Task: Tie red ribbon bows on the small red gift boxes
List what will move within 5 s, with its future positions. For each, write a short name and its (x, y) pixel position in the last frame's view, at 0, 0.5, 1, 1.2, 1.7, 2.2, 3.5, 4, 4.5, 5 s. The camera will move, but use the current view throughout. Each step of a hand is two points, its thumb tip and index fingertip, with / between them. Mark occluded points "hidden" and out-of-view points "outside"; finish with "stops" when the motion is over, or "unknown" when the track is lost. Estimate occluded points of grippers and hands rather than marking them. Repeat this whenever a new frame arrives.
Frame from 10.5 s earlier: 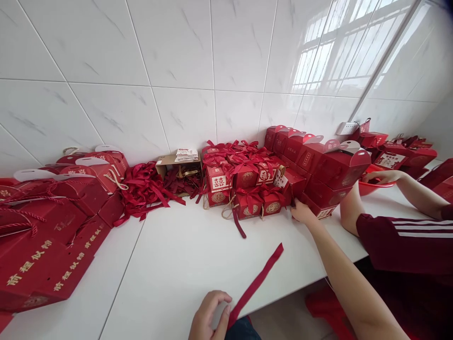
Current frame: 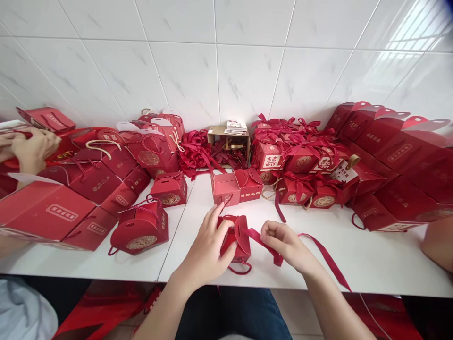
red satin ribbon: (301, 238) (299, 238) (304, 239) (302, 241) (265, 245) (244, 259) (250, 233) (242, 235) stops
left hand: (232, 242)/(235, 232) (233, 231)/(239, 228) (230, 226)/(231, 234) (224, 226)/(226, 231) (211, 237)/(210, 234) (212, 238)/(210, 235) (226, 228)/(220, 234) (220, 235)/(203, 250) (202, 251)/(205, 251) (200, 240)/(201, 227)
right hand: (259, 234)/(267, 244) (251, 233)/(261, 240) (242, 226)/(235, 222) (239, 223)/(237, 229) (296, 217)/(290, 231) (228, 227)/(228, 237) (257, 232)/(262, 244) (262, 226)/(268, 228) (277, 232)/(275, 240) (283, 226)/(280, 228)

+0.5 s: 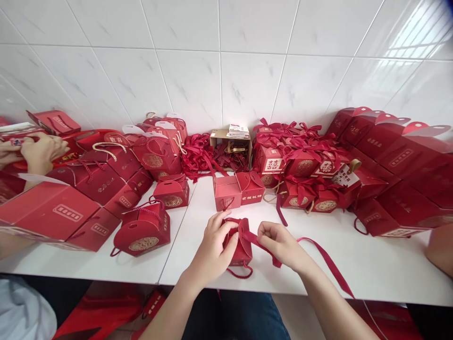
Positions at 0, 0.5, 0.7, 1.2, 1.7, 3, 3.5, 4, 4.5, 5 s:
red satin ribbon: (301, 241) (306, 242) (304, 244) (269, 246) (246, 261) (252, 235) (244, 238) (249, 238) (246, 236) (237, 237)
left hand: (235, 233)/(241, 230) (233, 228)/(234, 236) (227, 228)/(228, 233) (214, 239)/(212, 236) (215, 240)/(212, 237) (229, 231)/(222, 236) (222, 237)/(206, 252) (204, 253)/(207, 253) (202, 242)/(204, 229) (174, 231)/(171, 227)
right hand: (253, 235)/(263, 243) (244, 229)/(237, 224) (242, 225)/(239, 231) (299, 219)/(293, 232) (230, 229)/(230, 239) (259, 235)/(264, 247) (264, 229)/(270, 231) (279, 236)/(277, 243) (285, 229)/(282, 231) (293, 222)/(294, 219)

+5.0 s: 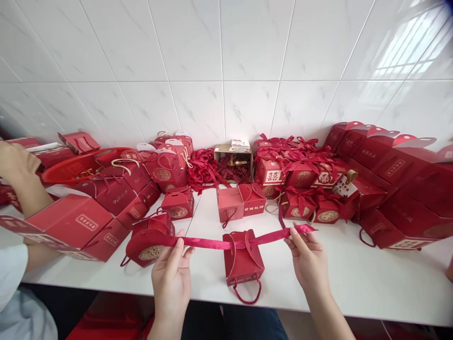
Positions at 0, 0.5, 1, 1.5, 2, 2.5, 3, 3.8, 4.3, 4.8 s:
red satin ribbon: (239, 245) (238, 245) (254, 237) (255, 238) (249, 204) (245, 224) (243, 237) (247, 248) (245, 252) (262, 252)
small red gift box with cord handle: (243, 257) (243, 257) (243, 257) (243, 257) (243, 257) (243, 257) (243, 257) (247, 257) (246, 261) (251, 262)
left hand: (182, 238)/(179, 235) (195, 216)/(192, 210) (228, 200)/(228, 203) (227, 198)/(227, 205) (250, 208)/(240, 194) (242, 219)/(244, 206) (197, 230)/(195, 220) (237, 247)/(229, 245) (235, 253)/(215, 259) (258, 258)/(253, 248)
right hand: (293, 231)/(295, 229) (280, 210)/(278, 207) (266, 204)/(264, 204) (269, 202)/(269, 203) (254, 210)/(247, 204) (262, 223)/(244, 226) (301, 237)/(297, 233) (257, 253)/(266, 252) (270, 251)/(280, 261) (274, 257)/(265, 257)

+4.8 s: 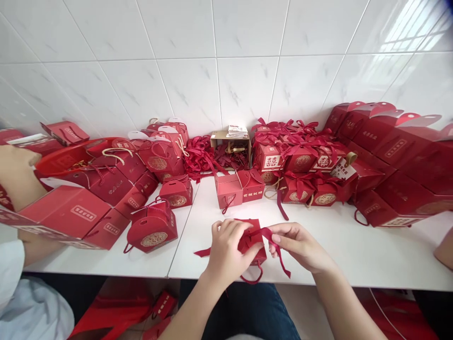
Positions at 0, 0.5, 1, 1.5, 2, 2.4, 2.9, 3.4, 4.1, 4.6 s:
red satin ribbon: (260, 234) (253, 228) (247, 229) (236, 234) (251, 220) (245, 224) (241, 224) (245, 225) (248, 235) (244, 245)
small red gift box with cord handle: (250, 244) (252, 243) (245, 242) (243, 243) (242, 245) (243, 243) (242, 244) (242, 242) (241, 245) (241, 248)
left hand: (256, 240)/(252, 231) (248, 228)/(248, 223) (229, 229)/(225, 228) (236, 233)/(231, 249) (255, 210)/(260, 205) (240, 231)/(241, 232) (238, 230)/(235, 224) (239, 228)/(238, 225) (239, 233)/(241, 234) (237, 236)/(238, 239)
right hand: (272, 238)/(263, 239) (259, 234)/(253, 223) (252, 228)/(247, 237) (247, 231)/(241, 231) (245, 230)/(247, 246) (247, 228)/(248, 237) (247, 233)/(242, 228) (246, 233)/(244, 238) (257, 231)/(248, 233) (258, 236)/(253, 228)

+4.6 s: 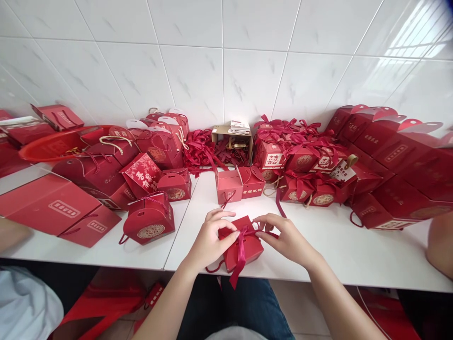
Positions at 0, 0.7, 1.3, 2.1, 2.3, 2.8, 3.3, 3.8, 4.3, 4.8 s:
red satin ribbon: (243, 241) (242, 246) (241, 251) (242, 248) (242, 250) (246, 250) (245, 242) stops
left hand: (236, 231)/(237, 235) (237, 234)/(236, 238) (232, 230)/(229, 235) (236, 235)/(233, 237) (238, 240)/(234, 243) (238, 244)/(232, 243) (243, 241)/(237, 240) (247, 229)/(243, 237) (245, 238)/(244, 233) (247, 234)/(242, 239)
right hand: (258, 233)/(252, 224) (246, 228)/(242, 230) (252, 241)/(234, 249) (252, 240)/(235, 252) (251, 240)/(236, 252) (253, 239)/(237, 253) (251, 234)/(247, 226) (252, 225)/(254, 234) (257, 221)/(260, 230) (250, 220)/(254, 231)

